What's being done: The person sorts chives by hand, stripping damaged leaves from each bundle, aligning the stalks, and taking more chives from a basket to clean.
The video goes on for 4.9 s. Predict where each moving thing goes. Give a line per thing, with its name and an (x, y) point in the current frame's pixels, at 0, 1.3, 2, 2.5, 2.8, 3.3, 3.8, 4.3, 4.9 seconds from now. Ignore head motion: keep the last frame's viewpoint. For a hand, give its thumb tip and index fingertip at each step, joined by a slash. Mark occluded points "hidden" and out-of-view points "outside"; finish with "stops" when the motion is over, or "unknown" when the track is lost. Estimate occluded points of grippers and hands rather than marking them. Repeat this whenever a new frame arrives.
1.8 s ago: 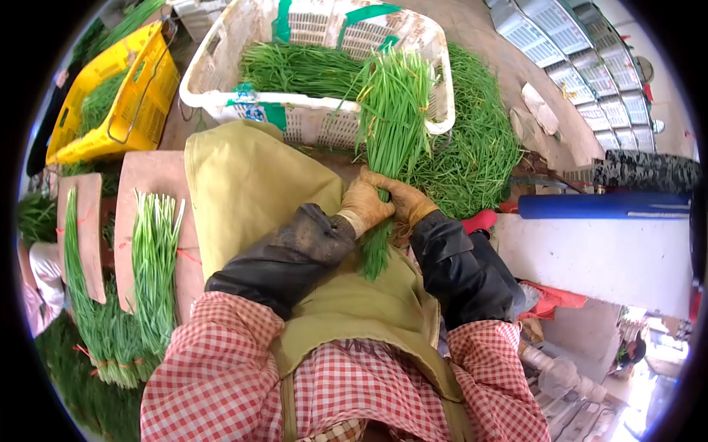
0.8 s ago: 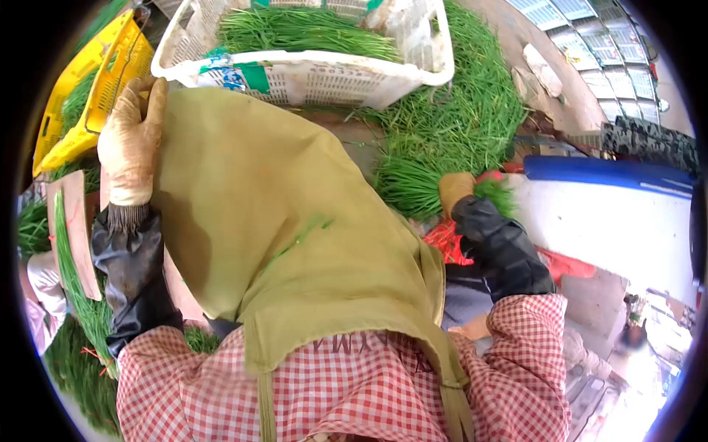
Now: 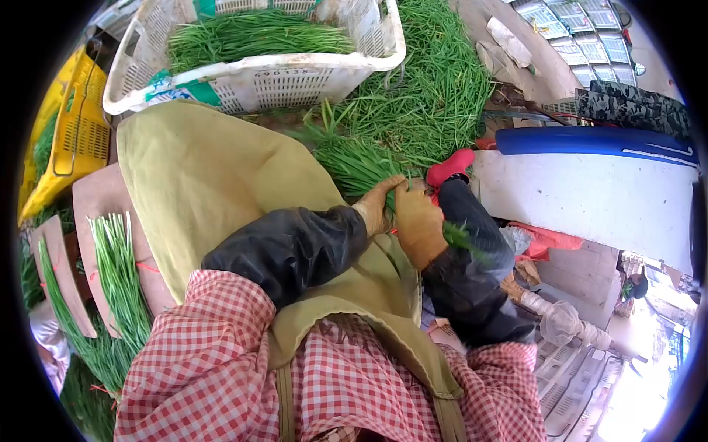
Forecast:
bunch of green chives: (371, 171) (398, 149) (383, 170) (428, 134) (499, 114) (410, 140) (247, 179) (234, 179) (238, 169)
left hand: (399, 171)/(411, 183) (423, 161)/(439, 179) (367, 218)/(364, 221) (406, 137)/(395, 126) (492, 92)/(486, 82) (346, 87)/(410, 98) (126, 233)/(177, 178) (156, 252)/(162, 195) (167, 241)/(156, 190)
right hand: (408, 208)/(409, 183) (408, 197)/(433, 173) (421, 157)/(388, 146) (400, 137)/(381, 135) (408, 141)/(369, 120) (443, 152)/(432, 130) (424, 138)/(410, 134) (348, 159)/(347, 174) (372, 161)/(372, 177)

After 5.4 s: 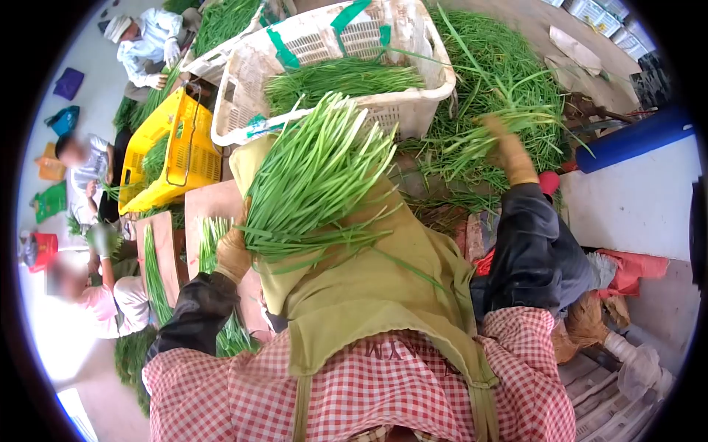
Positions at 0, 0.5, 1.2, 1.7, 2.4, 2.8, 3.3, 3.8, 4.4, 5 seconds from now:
bunch of green chives: (310, 182) (323, 169) (309, 167) (287, 176) (299, 190) (299, 189) (286, 170) (280, 168) (297, 165) (314, 190)
left hand: (254, 242)/(246, 201) (240, 191)/(263, 148) (242, 233)/(242, 244) (252, 253)/(256, 264) (244, 251)/(247, 247) (254, 251)/(256, 241) (247, 242)/(253, 254) (247, 234)/(254, 253) (240, 206)/(243, 185) (228, 228)/(257, 198)
right hand: (490, 124)/(491, 121) (408, 158)/(402, 158) (423, 121)/(407, 119) (357, 184)/(344, 194) (437, 72)/(429, 80) (387, 162)/(383, 172) (443, 114)/(436, 119) (464, 92)/(455, 94) (387, 152)/(380, 152) (403, 128)/(392, 131)

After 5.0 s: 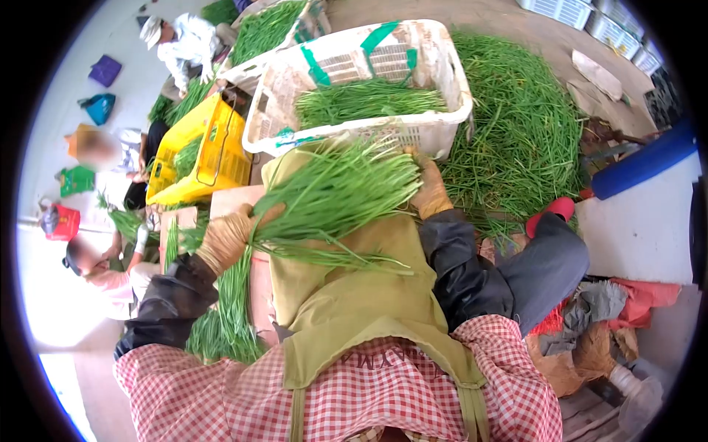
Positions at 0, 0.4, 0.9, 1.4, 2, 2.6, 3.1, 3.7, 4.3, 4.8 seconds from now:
bunch of green chives: (330, 199) (328, 214) (323, 218) (323, 225) (317, 233) (312, 234) (315, 228) (310, 229) (314, 225) (311, 197)
left hand: (248, 224)/(277, 201) (255, 256)/(280, 230) (257, 251)/(282, 230) (254, 249)/(278, 229) (251, 248)/(272, 232) (252, 240)/(273, 217) (244, 244)/(257, 227) (244, 242)/(256, 224) (251, 251)/(256, 225) (246, 229)/(255, 198)
right hand: (417, 148)/(407, 150) (462, 164)/(467, 165) (454, 105)/(448, 114) (390, 156)/(393, 150) (359, 168)/(366, 161) (310, 181)/(318, 180) (394, 114)/(392, 113) (438, 125)/(443, 117) (425, 140)/(423, 142) (413, 208)/(415, 210)

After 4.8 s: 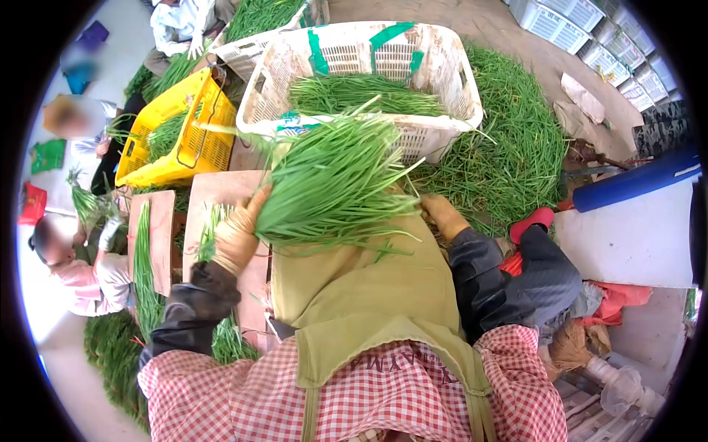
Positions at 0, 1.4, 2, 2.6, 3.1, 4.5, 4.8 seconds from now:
left hand: (250, 218)/(266, 183) (255, 210)/(271, 180) (252, 209)/(272, 185) (247, 211)/(277, 186) (247, 211)/(277, 188) (248, 209)/(276, 187) (253, 212)/(281, 190)
right hand: (421, 207)/(421, 210) (430, 174)/(426, 170) (417, 160)/(405, 155) (389, 156)/(391, 149) (374, 176)/(379, 169) (483, 161)/(490, 169) (412, 130)/(427, 131)

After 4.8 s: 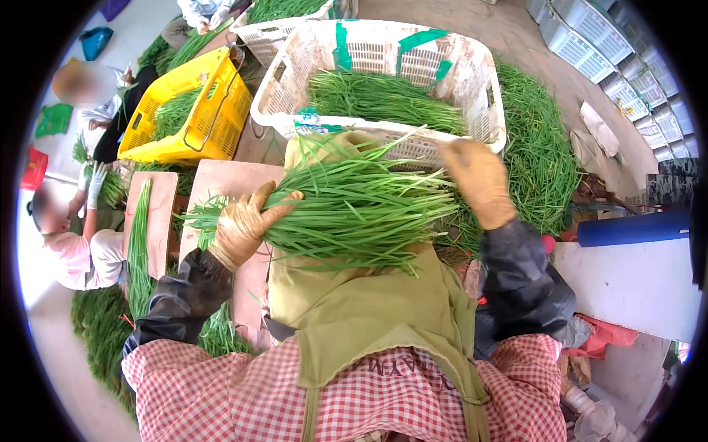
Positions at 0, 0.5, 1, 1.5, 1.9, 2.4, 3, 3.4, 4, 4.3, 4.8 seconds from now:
bunch of green chives: (348, 208) (344, 209) (343, 209) (339, 212) (342, 208) (339, 205) (336, 209) (333, 191) (330, 181) (328, 180) (324, 180)
left hand: (264, 216)/(297, 197) (265, 222)/(288, 200) (265, 220)/(293, 200) (272, 223)/(287, 194) (267, 230)/(277, 199) (268, 241)/(278, 208) (271, 242)/(276, 205) (284, 243)/(272, 209) (268, 231)/(269, 210) (260, 225)/(272, 213) (259, 221)/(274, 212)
right hand: (443, 155)/(455, 156) (421, 123)/(420, 130) (410, 152)/(413, 138) (441, 109)/(433, 106) (534, 161)/(537, 161) (409, 134)/(401, 122) (442, 119)/(444, 116) (435, 146)/(442, 153) (458, 130)/(447, 134) (434, 128)/(437, 127) (392, 173)/(392, 171)

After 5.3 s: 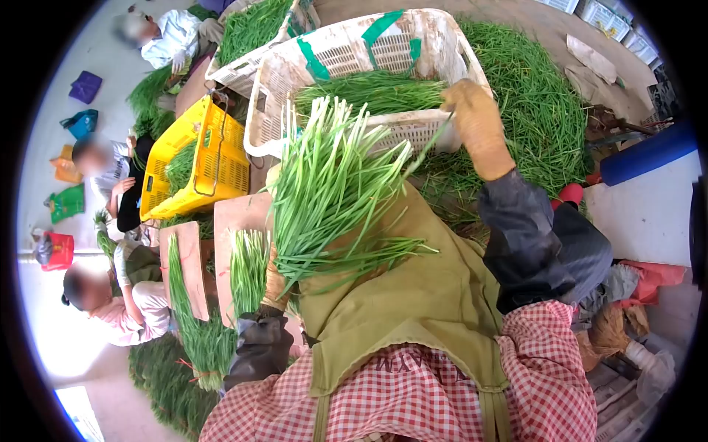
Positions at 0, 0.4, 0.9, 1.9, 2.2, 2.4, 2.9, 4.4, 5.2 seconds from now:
bunch of green chives: (326, 190) (325, 192) (320, 190) (320, 191) (317, 193) (321, 193) (328, 197) (329, 217) (330, 217)
left hand: (270, 246)/(291, 240) (269, 247)/(290, 241) (269, 249)/(287, 242) (270, 250)/(283, 235) (271, 248)/(285, 233) (271, 247)/(284, 232) (294, 259)/(274, 234) (291, 265)/(280, 238) (292, 266)/(283, 237)
right hand: (453, 90)/(453, 95) (451, 141)/(446, 149) (496, 137)/(489, 135) (434, 121)/(422, 125) (352, 168)/(351, 171) (371, 155)/(367, 171) (503, 140)/(497, 138) (337, 182)/(350, 170) (352, 154)/(364, 143)

